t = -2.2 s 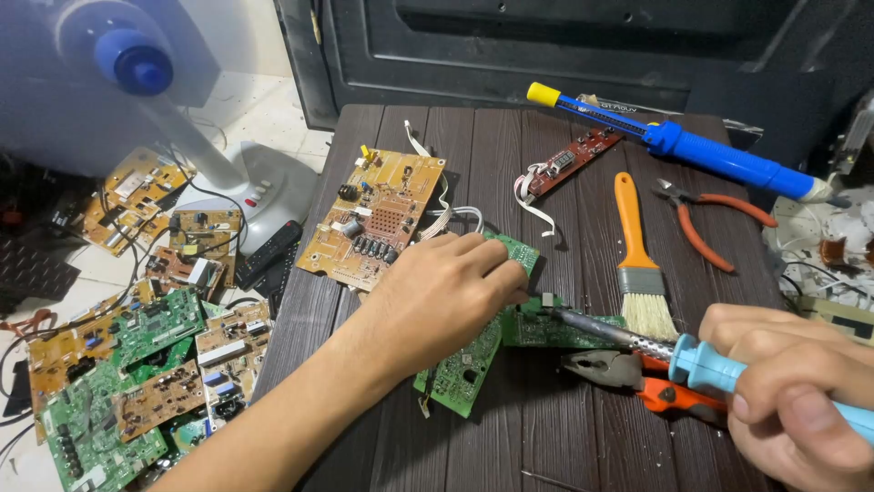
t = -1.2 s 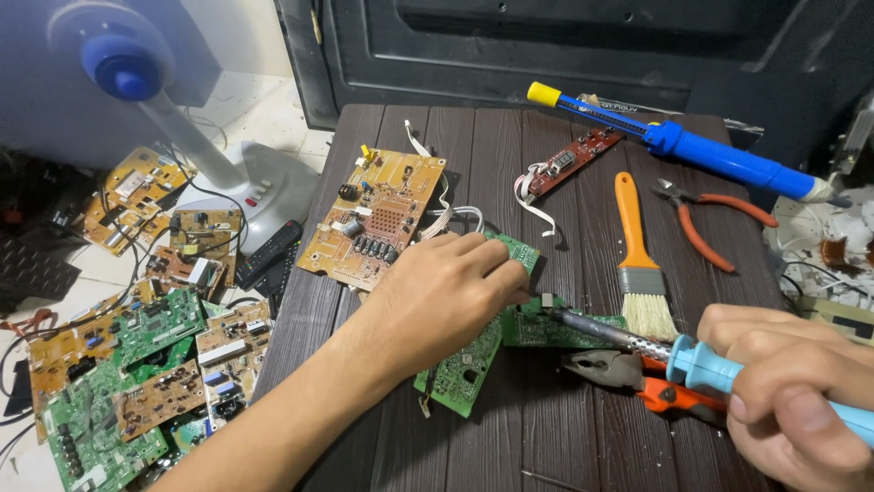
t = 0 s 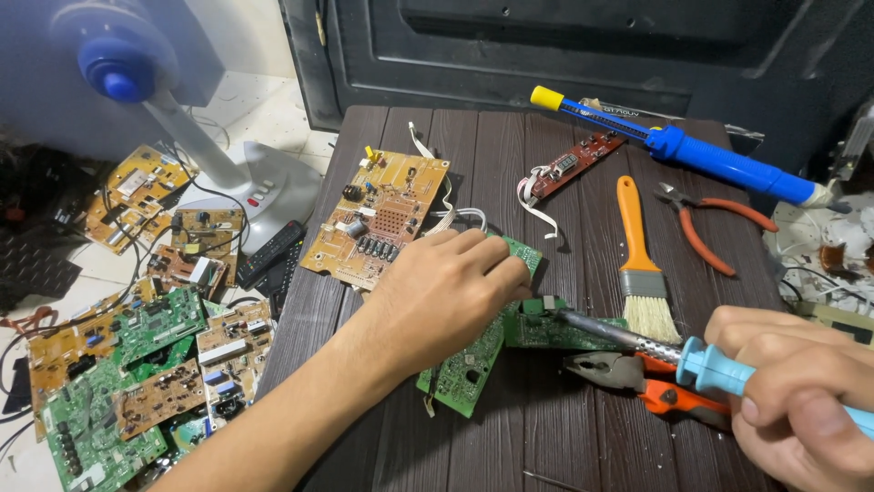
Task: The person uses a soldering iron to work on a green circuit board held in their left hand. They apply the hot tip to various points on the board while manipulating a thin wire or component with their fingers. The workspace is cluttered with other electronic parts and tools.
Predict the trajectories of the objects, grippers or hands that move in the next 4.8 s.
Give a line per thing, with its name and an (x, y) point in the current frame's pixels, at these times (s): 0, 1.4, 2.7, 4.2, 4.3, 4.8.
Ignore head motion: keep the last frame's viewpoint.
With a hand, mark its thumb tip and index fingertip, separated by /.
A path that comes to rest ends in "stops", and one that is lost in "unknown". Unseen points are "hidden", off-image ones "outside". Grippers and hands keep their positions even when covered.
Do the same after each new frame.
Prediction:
light blue soldering iron: (710, 368) (717, 280) (725, 263) (693, 272) (700, 267) (691, 267)
thin solder wire: hidden (532, 342) hidden hidden hidden (571, 348)
small gray electronic component: (549, 302) (549, 302) (574, 289) (563, 307) (567, 308) (566, 327)
left hand: (529, 287)/(499, 284) (548, 332)/(540, 320) (579, 319)/(570, 321) (585, 324)/(582, 317) (592, 333)/(585, 318) (582, 347)/(582, 345)
right hand: (804, 386)/(755, 414) (665, 333)/(696, 338) (627, 341)/(701, 307) (619, 346)/(682, 315) (625, 343)/(693, 312) (621, 351)/(677, 312)

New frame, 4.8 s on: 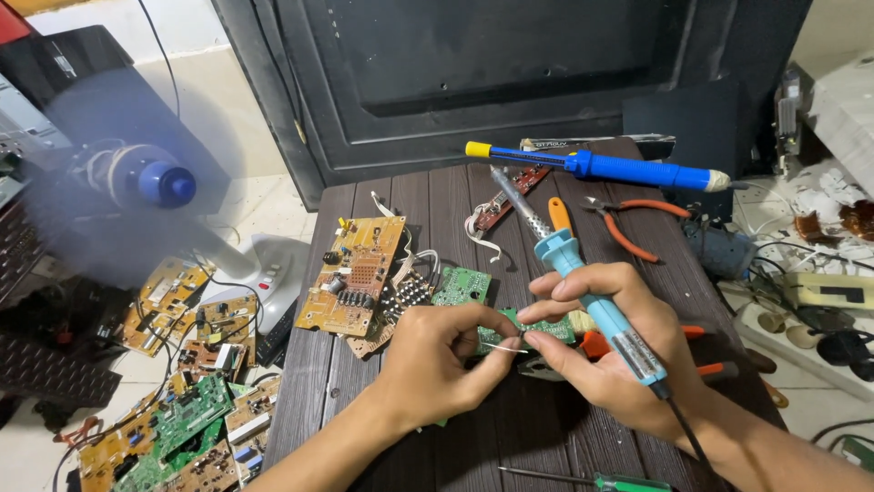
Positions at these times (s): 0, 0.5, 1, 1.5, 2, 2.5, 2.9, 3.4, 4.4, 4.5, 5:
light blue soldering iron: (567, 260) (568, 257) (567, 258) (574, 256) (585, 250) (592, 247) (590, 246) (585, 248) stops
thin solder wire: (503, 347) (515, 369) (506, 355) (498, 335) hidden hidden hidden (497, 346) (504, 346) stops
small gray electronic component: (523, 336) (528, 336) (529, 345) (532, 342) (533, 331) stops
left hand: (511, 344)/(511, 342) (518, 335)/(518, 330) (512, 339)/(514, 339) (508, 333)/(508, 339) (505, 325)/(513, 327) (519, 345)/(516, 326) (514, 338)/(513, 327) (510, 341)/(514, 328) (506, 336)/(512, 321) stops
right hand: (536, 340)/(561, 297) (539, 339)/(569, 298) (540, 339)/(571, 294) (543, 337)/(579, 296) (550, 334)/(592, 288) (553, 331)/(599, 283) (555, 325)/(599, 276) (553, 328)/(592, 276) stops

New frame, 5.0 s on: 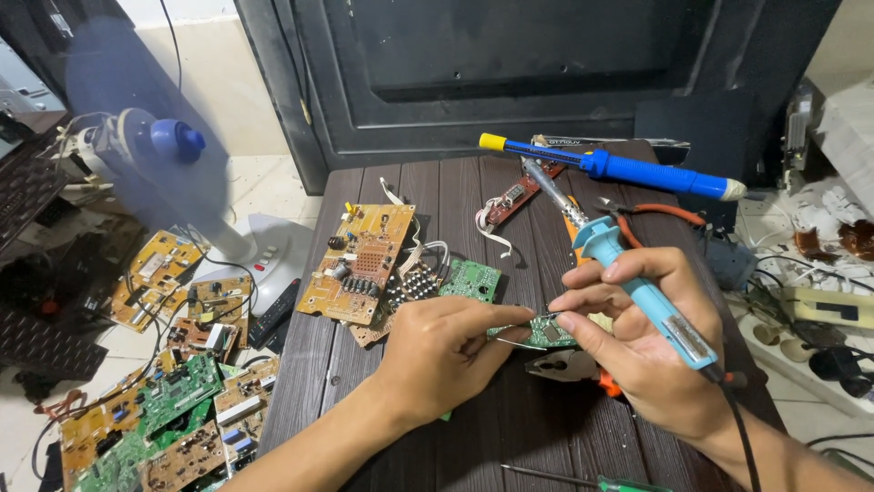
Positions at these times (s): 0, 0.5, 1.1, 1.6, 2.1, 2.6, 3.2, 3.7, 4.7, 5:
light blue soldering iron: (606, 247) (603, 251) (602, 251) (600, 251) (620, 242) (631, 243) (624, 251) (676, 283) (686, 316) (681, 318)
thin solder wire: (520, 344) (522, 347) (513, 339) (507, 335) (506, 333) (506, 335) hidden hidden hidden hidden
small gray electronic component: (553, 332) (552, 336) (548, 334) (544, 332) (544, 330) (526, 347) stops
left hand: (523, 329)/(527, 322) (518, 327)/(530, 323) (517, 325)/(524, 316) (519, 323)/(523, 315) (516, 324)/(524, 311) (507, 344)/(511, 332) (504, 323)/(496, 311) (476, 310)/(488, 306) (478, 308)/(472, 314) (479, 307)/(474, 311)
right hand: (565, 329)/(610, 277) (563, 332)/(606, 282) (564, 332)/(604, 279) (565, 332)/(602, 281) (578, 320)/(621, 269) (629, 289)/(632, 272) (637, 291)/(630, 275) (770, 278)/(715, 282) (714, 312)/(742, 314) (695, 300)/(748, 311)

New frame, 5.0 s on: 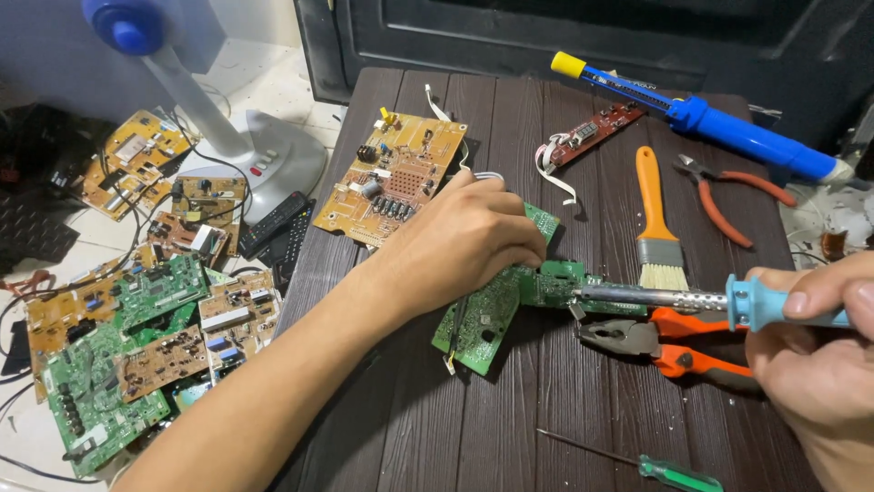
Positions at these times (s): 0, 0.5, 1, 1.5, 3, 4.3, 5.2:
light blue soldering iron: (751, 303) (751, 306) (750, 307) (750, 308) (752, 312) (747, 315) (739, 321)
left hand: (545, 256)/(534, 260) (546, 257)/(537, 261) (547, 259)/(537, 266) (547, 259)/(536, 266) (548, 263)/(535, 268) (545, 265)/(535, 272) (538, 276)/(531, 281)
right hand: (768, 287)/(848, 310) (790, 303)/(824, 306) (762, 284)/(814, 326) (762, 269)/(799, 319) (774, 296)/(801, 324) (770, 293)/(804, 335) (756, 296)/(793, 334)

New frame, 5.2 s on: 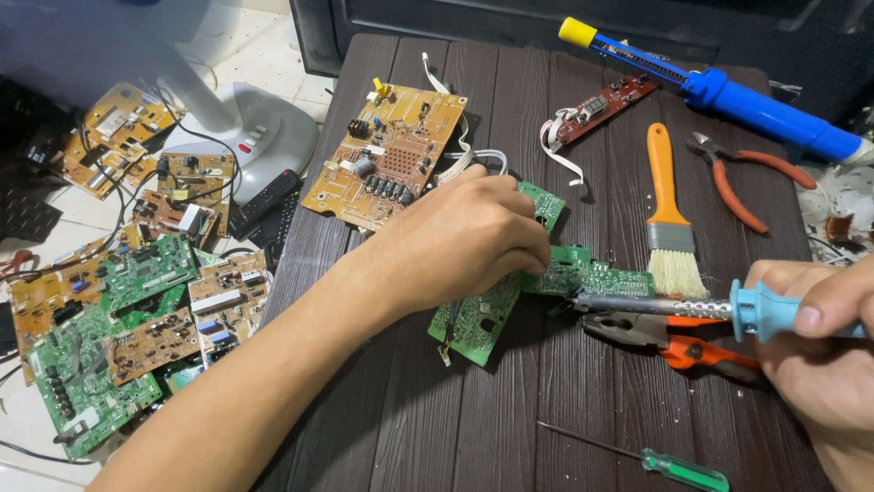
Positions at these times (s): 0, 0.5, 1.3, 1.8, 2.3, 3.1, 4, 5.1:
right hand: (774, 285)/(814, 327) (772, 302)/(812, 344) (777, 301)/(810, 334) (769, 297)/(811, 335) (789, 304)/(810, 336) (810, 313)/(814, 337) (806, 313)/(814, 337) (786, 309)/(810, 337)

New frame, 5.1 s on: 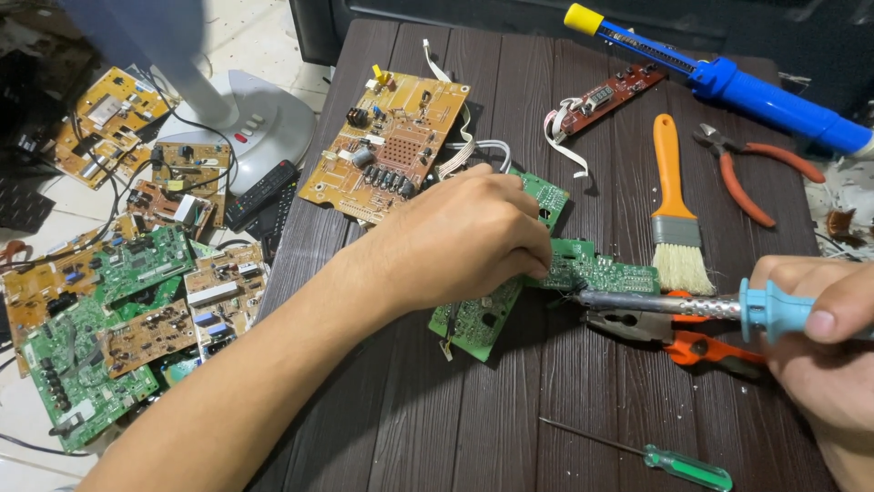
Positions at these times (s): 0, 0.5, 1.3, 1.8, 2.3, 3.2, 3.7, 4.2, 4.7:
light blue soldering iron: (765, 310) (766, 308) (780, 306) (847, 192) (630, 257) (639, 170) (778, 334) (774, 341) (764, 332)
thin solder wire: hidden hidden (549, 306) (538, 298) outside hidden hidden hidden hidden
left hand: (541, 267)/(536, 268) (536, 270)/(533, 275) (544, 315)/(520, 278) (520, 295)/(517, 278) outside (487, 243)/(537, 204) (487, 186)/(510, 203) (490, 198)/(508, 210) (500, 206)/(513, 213)
right hand: (796, 306)/(821, 335) (791, 299)/(824, 331) (833, 311)/(839, 337) (803, 243)/(859, 243) (589, 326)/(614, 308) (603, 232)/(623, 203) (831, 288)/(820, 315) (769, 383)/(771, 390) (740, 366)/(781, 380)

